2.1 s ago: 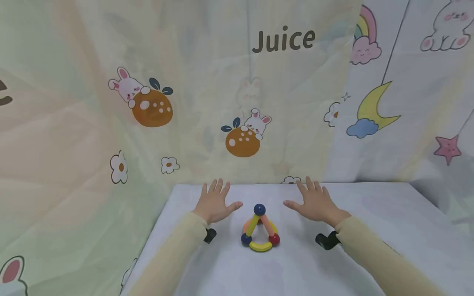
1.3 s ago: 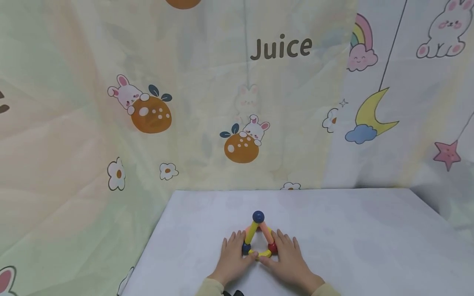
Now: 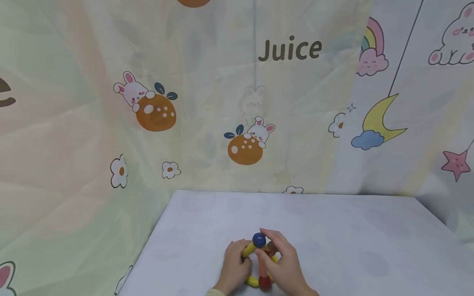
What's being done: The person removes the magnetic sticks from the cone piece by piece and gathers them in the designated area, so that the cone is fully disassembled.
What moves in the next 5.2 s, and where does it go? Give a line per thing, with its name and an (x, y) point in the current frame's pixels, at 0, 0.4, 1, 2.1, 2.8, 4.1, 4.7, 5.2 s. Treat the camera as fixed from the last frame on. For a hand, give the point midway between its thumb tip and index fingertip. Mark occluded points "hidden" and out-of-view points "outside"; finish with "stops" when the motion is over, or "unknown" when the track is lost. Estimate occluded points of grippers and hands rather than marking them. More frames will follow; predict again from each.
blue magnetic ball: (258, 240) (258, 244) (265, 238) (284, 218) stops
red magnetic ball: (265, 283) hidden hidden (254, 287) (255, 285) (235, 280) (236, 279) (230, 272)
red magnetic ball: (271, 247) (275, 255) hidden (271, 261) (272, 259) (262, 262) (261, 261) (259, 258)
straight yellow magnetic stick: hidden hidden hidden (260, 251) (261, 250) (282, 256) stops
straight yellow magnetic stick: (249, 250) (250, 250) (251, 250) (245, 244) (248, 239) (236, 227) stops
straight pink magnetic stick: (262, 265) (259, 263) (254, 261) (249, 257) (251, 255) hidden hidden (228, 250)
curved yellow magnetic stick: (253, 282) hidden hidden hidden hidden hidden hidden (223, 260)
curved yellow magnetic stick: (275, 259) (272, 269) (269, 283) (268, 279) (270, 279) (253, 278) (253, 278) hidden
left hand: (254, 253) (267, 250) (266, 251) (257, 244) (256, 240) (235, 237) (237, 236) (266, 259)
right hand: (260, 241) (258, 248) (267, 239) (287, 219) (271, 237) (287, 256) (286, 258) (286, 260)

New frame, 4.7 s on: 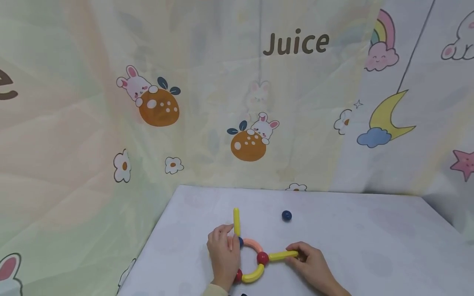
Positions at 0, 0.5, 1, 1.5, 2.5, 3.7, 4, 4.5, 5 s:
blue magnetic ball: (240, 243) (236, 238) (235, 234) (235, 234) (235, 235) (238, 231) (241, 230) (256, 241) (256, 246)
red magnetic ball: (238, 275) (232, 268) (227, 259) (227, 259) (227, 259) (218, 247) (216, 237) (233, 229) (238, 226)
straight yellow magnetic stick: (283, 255) (281, 254) (278, 254) (277, 254) (319, 223) (318, 217) stops
straight yellow magnetic stick: (237, 222) (234, 222) (237, 219) (236, 219) (236, 219) (247, 219) (256, 223) (275, 248) (275, 253)
straight pink magnetic stick: hidden (230, 247) (227, 238) (228, 238) (227, 237) (228, 230) (231, 225) (251, 230) (252, 234)
curved yellow magnetic stick: hidden (225, 256) (222, 248) (222, 248) (222, 248) (221, 235) (226, 229) (238, 229) (250, 229)
curved yellow magnetic stick: (254, 275) hidden hidden hidden hidden (223, 258) (217, 249) (226, 239) (228, 234)
curved pink magnetic stick: (253, 244) (250, 238) (249, 236) (248, 236) (249, 237) (248, 239) (247, 240) (252, 255) (250, 256)
left hand: (239, 233) (268, 256) (264, 252) (264, 252) (263, 254) (255, 255) (248, 254) stops
right hand: (288, 255) (287, 258) (287, 258) (288, 258) (331, 225) (310, 243) (294, 251) (289, 254) (285, 260)

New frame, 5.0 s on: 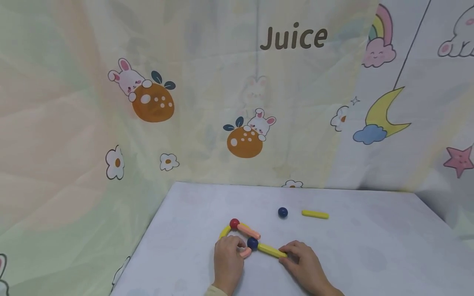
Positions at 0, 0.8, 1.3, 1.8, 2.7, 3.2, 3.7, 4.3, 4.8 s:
blue magnetic ball: (253, 243) (253, 246) (251, 245) (250, 246) (249, 246) (252, 250) (254, 253) (235, 251) (218, 249)
red magnetic ball: (235, 224) (234, 226) (232, 224) (232, 226) (232, 226) (240, 227) (246, 228) (254, 232) (248, 243)
red magnetic ball: hidden (223, 250) (221, 250) (220, 250) (220, 251) (224, 249) (226, 247) (227, 229) (228, 224)
straight yellow magnetic stick: (272, 251) (272, 252) (284, 245) (314, 230) (316, 224) stops
straight pink magnetic stick: (249, 231) (249, 232) (247, 232) (246, 232) (246, 232) (252, 237) (259, 235) (272, 235) (266, 250)
curved yellow magnetic stick: (246, 227) hidden hidden hidden hidden hidden (258, 242) (253, 248) hidden
curved yellow magnetic stick: (224, 232) (223, 235) (222, 234) (221, 235) (221, 235) (228, 235) (232, 234) (241, 226) (240, 227)
curved pink magnetic stick: (246, 253) hidden hidden hidden (246, 254) (246, 257) (248, 259) (224, 240) (217, 234)
left hand: (242, 251) (257, 248) (254, 248) (254, 248) (255, 248) (260, 251) (262, 253) (249, 247) (248, 242)
right hand: (281, 257) (281, 256) (293, 248) (325, 232) (329, 226) (276, 247) (266, 241) (282, 238) (275, 256)

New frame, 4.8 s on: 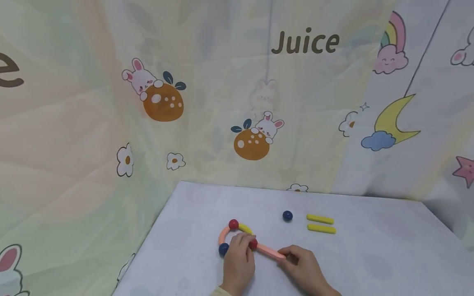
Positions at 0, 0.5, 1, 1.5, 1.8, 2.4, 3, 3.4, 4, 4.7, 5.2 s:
blue magnetic ball: (224, 249) (224, 257) (223, 256) (221, 256) (222, 255) (222, 256) (236, 254) (241, 249) (248, 242) (243, 237) (221, 249)
red magnetic ball: (253, 244) (254, 248) (254, 247) (251, 247) (251, 246) (251, 247) (266, 260) (269, 260) (273, 258) (296, 250) (276, 260)
red magnetic ball: (233, 224) (231, 230) (232, 229) (229, 229) (230, 229) (230, 229) (253, 233) (261, 232) (271, 230) (269, 234) hidden
straight pink magnetic stick: (271, 252) (273, 252) (278, 251) (312, 241) (321, 238) stops
curved yellow magnetic stick: hidden hidden hidden hidden hidden hidden (257, 265) (259, 263) (261, 259) (231, 262) (209, 264)
curved yellow magnetic stick: (246, 229) (244, 233) (245, 232) (242, 232) (242, 232) (242, 232) (265, 243) (270, 242) (278, 240) (285, 239) (266, 248)
curved pink magnetic stick: (223, 234) (221, 241) (222, 240) (219, 240) (219, 240) (219, 240) (240, 238) (250, 235) (257, 230) (255, 230) (229, 242)
left hand: (253, 244) (259, 248) (259, 248) (257, 248) (257, 248) (258, 248) (270, 256) (266, 255) (270, 263) (243, 253) (262, 251)
right hand: (279, 258) (283, 254) (289, 252) (323, 243) (331, 241) (335, 241) (282, 259) (267, 263) (270, 260) (292, 248) (272, 261)

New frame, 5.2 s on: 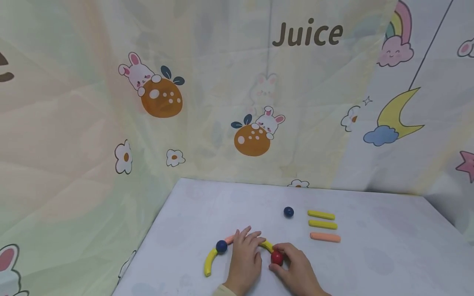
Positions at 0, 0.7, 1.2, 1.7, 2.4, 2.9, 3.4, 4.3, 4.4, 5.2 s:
blue magnetic ball: (221, 246) (211, 252) (211, 252) (211, 251) (213, 251) (226, 250) (225, 250) (227, 249) (228, 249) (235, 248)
red magnetic ball: (277, 257) (277, 244) (271, 214) stops
red magnetic ball: hidden hidden hidden hidden hidden (257, 245) (257, 245) (260, 246) (261, 247) (267, 250)
curved yellow magnetic stick: (210, 261) (197, 268) (197, 268) (197, 267) (200, 266) (215, 265) (214, 265) (215, 263) (216, 263) (223, 261)
curved yellow magnetic stick: (267, 245) (259, 250) (260, 250) (260, 250) (260, 248) (273, 245) (289, 246) (305, 248) stops
curved pink magnetic stick: (230, 239) (222, 244) (221, 244) (222, 244) (224, 243) hidden hidden hidden hidden hidden
right hand: (273, 258) (276, 246) (272, 215) (273, 212) (264, 253) (280, 251) (298, 250) (314, 254) (315, 254) (267, 252)

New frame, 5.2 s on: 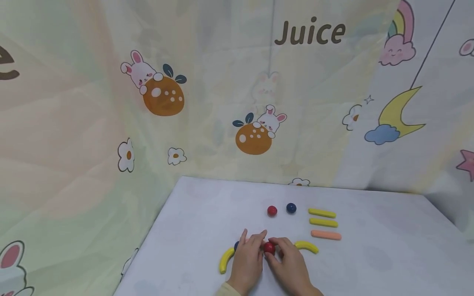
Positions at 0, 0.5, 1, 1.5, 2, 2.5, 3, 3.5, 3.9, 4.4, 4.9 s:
blue magnetic ball: (237, 246) (245, 242) (241, 242) (241, 242) (241, 242) (243, 243) (250, 249) (256, 248) (252, 242) stops
red magnetic ball: (269, 247) (272, 247) (274, 244) (277, 219) stops
curved yellow magnetic stick: (225, 259) hidden hidden hidden hidden hidden hidden hidden (245, 244) stops
curved pink magnetic stick: hidden (257, 240) (254, 240) (254, 241) (254, 240) (255, 241) (264, 248) (272, 248) (281, 251) (305, 258) (308, 259)
left hand: (266, 243) (251, 241) (247, 241) (247, 242) (247, 243) (248, 244) (259, 249) (260, 248) (256, 242) stops
right hand: (269, 250) (271, 249) (273, 245) (279, 220) (276, 221) (281, 220) (269, 252) (279, 255) (288, 256) (311, 262) (315, 260)

